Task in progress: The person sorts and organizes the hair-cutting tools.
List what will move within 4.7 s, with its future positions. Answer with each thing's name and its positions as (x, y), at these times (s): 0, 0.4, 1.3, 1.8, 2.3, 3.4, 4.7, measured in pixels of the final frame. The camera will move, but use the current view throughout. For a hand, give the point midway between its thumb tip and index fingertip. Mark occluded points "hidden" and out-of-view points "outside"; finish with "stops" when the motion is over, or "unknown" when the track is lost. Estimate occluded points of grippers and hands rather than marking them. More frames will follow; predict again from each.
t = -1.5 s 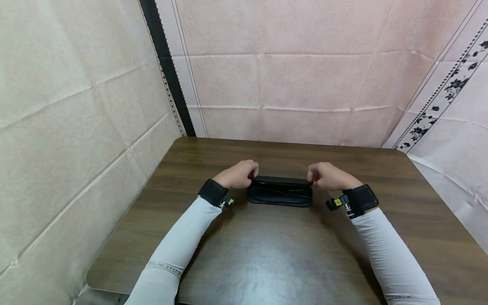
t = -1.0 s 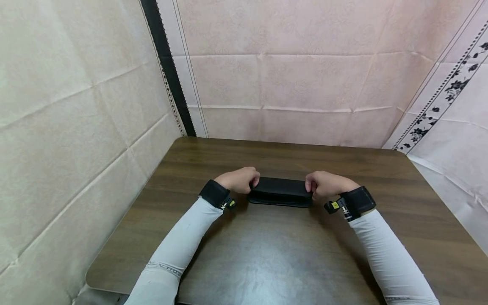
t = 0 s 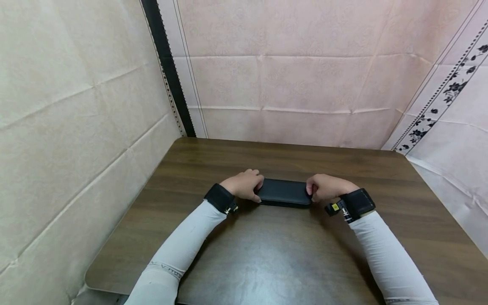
right hand: (312, 196) (312, 186) (313, 188) (315, 190) (318, 191) (321, 198) (309, 186)

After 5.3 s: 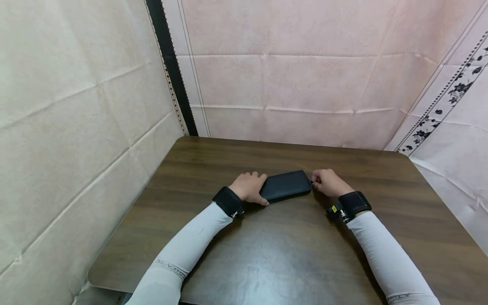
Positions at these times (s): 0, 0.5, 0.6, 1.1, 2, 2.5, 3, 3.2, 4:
left hand: (266, 190) (266, 190) (266, 190) (266, 191) (266, 191) (266, 191) (266, 191) (266, 191) (272, 205)
right hand: (313, 185) (315, 187) (316, 187) (318, 188) (317, 193) (317, 195) (315, 197) (314, 194) (311, 190)

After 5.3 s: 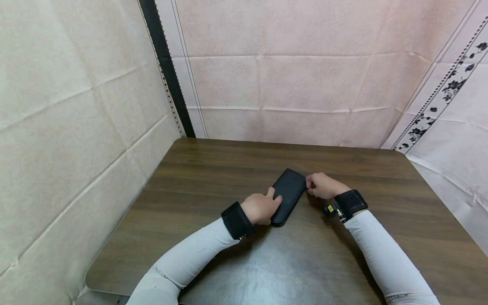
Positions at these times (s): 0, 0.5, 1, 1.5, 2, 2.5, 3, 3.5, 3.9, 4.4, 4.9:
black zippered tool case: (287, 196) (286, 196) (286, 196) (286, 196) (286, 196) (286, 196) (285, 193) (284, 187) stops
right hand: (308, 191) (308, 192) (308, 193) (308, 195) (308, 198) (308, 199) (303, 194) (299, 187) stops

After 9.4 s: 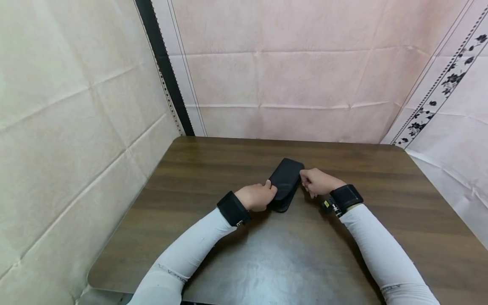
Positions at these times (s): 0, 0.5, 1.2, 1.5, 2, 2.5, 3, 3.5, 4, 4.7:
left hand: (270, 196) (271, 197) (273, 196) (272, 197) (272, 198) (271, 196) (272, 199) (278, 202) stops
right hand: (303, 184) (300, 189) (301, 186) (302, 185) (298, 191) (297, 194) (298, 193) (299, 185) (300, 186) (302, 191)

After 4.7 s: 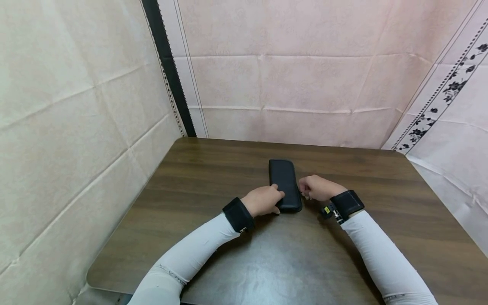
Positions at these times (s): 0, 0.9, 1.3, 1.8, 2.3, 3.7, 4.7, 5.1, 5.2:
right hand: (303, 194) (306, 199) (306, 198) (304, 189) (304, 189) (309, 199) (308, 205) stops

